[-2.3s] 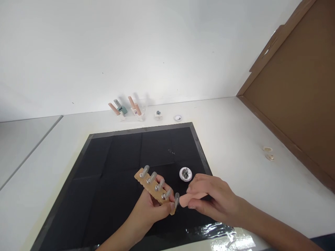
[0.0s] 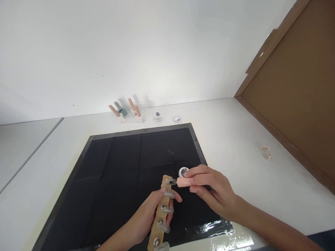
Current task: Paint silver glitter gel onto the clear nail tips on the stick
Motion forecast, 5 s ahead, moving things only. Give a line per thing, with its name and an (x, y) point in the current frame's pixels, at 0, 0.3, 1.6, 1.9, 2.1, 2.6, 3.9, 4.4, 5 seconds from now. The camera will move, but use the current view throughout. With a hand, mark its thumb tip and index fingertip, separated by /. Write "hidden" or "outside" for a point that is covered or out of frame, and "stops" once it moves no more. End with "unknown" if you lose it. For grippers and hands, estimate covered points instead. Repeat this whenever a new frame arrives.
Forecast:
left hand: (168, 187)/(181, 201) (169, 188)/(182, 202) (166, 184)/(182, 197) (170, 187)/(183, 198) (170, 188)/(183, 198) (170, 192)/(181, 199) (168, 189)/(187, 202) stops
right hand: (194, 185)/(189, 186) (192, 185)/(185, 186) (197, 184)/(188, 188) (196, 186)/(189, 187) (195, 185)/(187, 186) (197, 182)/(193, 187) (199, 181)/(195, 184) (199, 182)/(195, 184) (198, 184)/(194, 186)

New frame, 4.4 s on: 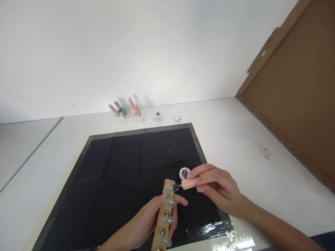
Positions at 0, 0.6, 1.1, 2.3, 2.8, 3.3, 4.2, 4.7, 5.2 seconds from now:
wooden stick with clear nail tips: (164, 217) (165, 217) (168, 218) (162, 193) (159, 193) (159, 192) stops
peach-handled nail polish brush: (193, 183) (193, 183) (191, 186) (200, 187) (195, 199) (192, 195) (190, 194) (190, 196) (192, 201)
left hand: (168, 191)/(188, 205) (169, 190)/(188, 205) (171, 191)/(189, 205) (177, 214)/(165, 168) (176, 207)/(165, 169) (177, 207)/(165, 176) (177, 202)/(163, 177) (174, 203)/(162, 180) (175, 201)/(163, 181)
right hand: (200, 185)/(196, 187) (199, 187)/(195, 189) (199, 189)/(193, 192) (202, 189)/(203, 188) (202, 201)/(200, 213) (201, 197)/(197, 208) (190, 201)/(186, 198) (190, 203)/(186, 202) (190, 202)/(192, 206)

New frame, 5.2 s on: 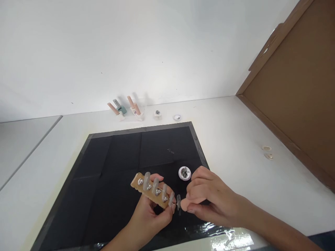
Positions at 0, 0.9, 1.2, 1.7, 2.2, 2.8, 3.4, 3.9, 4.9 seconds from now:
peach-handled nail polish brush: (191, 203) (187, 197) (192, 193) (191, 187) (190, 187) (193, 185) (194, 184) (192, 187) (190, 199)
left hand: (173, 202)/(161, 181) (173, 205)/(165, 185) (174, 204)/(164, 184) (175, 203)/(162, 181) (174, 204)/(162, 182) (175, 203)/(161, 179) (174, 204)/(162, 177) (175, 206)/(164, 178) (172, 201)/(166, 176)
right hand: (189, 205)/(191, 209) (183, 199)/(186, 200) (190, 195)/(191, 196) (189, 188)/(188, 189) (188, 189)/(188, 190) (193, 187)/(192, 189) (195, 184)/(193, 187) (192, 188)/(192, 190) (199, 204)/(199, 211)

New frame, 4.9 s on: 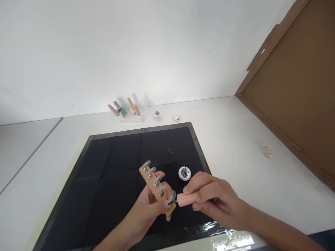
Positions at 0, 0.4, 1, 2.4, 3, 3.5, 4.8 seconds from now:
peach-handled nail polish brush: (189, 198) (188, 200) (190, 197) (188, 196) (193, 197) (189, 191) (192, 168)
right hand: (198, 202)/(197, 209) (196, 206)/(190, 217) (200, 202)/(194, 213) (195, 198)/(191, 207) (200, 200)/(198, 208) (194, 196)/(190, 203) (192, 168)/(193, 173)

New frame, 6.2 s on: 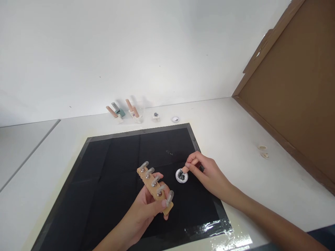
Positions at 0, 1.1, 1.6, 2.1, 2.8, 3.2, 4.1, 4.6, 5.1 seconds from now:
peach-handled nail polish brush: (189, 166) (191, 163) (191, 164) (189, 165) (186, 164) (185, 165) (190, 176) (187, 184) (187, 188)
right hand: (187, 162)/(187, 166) (187, 158)/(189, 161) (187, 159)/(188, 161) (187, 161)/(185, 161) (183, 159)/(181, 161) (182, 160)/(181, 162) (191, 171)/(188, 171) (188, 187)/(183, 189) (190, 191)/(184, 195)

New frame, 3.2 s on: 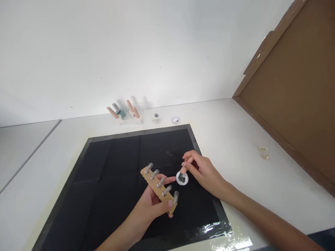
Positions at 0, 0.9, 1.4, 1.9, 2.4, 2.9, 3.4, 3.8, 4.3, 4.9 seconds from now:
peach-handled nail polish brush: (186, 166) (191, 177) (188, 185) (189, 189) (188, 187) (189, 187) (190, 177) (191, 179) stops
right hand: (183, 161)/(183, 163) (193, 172)/(189, 172) (190, 188)/(184, 190) (192, 192)/(185, 196) (192, 188)/(187, 192) (192, 186)/(189, 191) (191, 180)/(188, 175) (187, 176)/(189, 172) (183, 180)/(189, 178) (183, 177)/(189, 179)

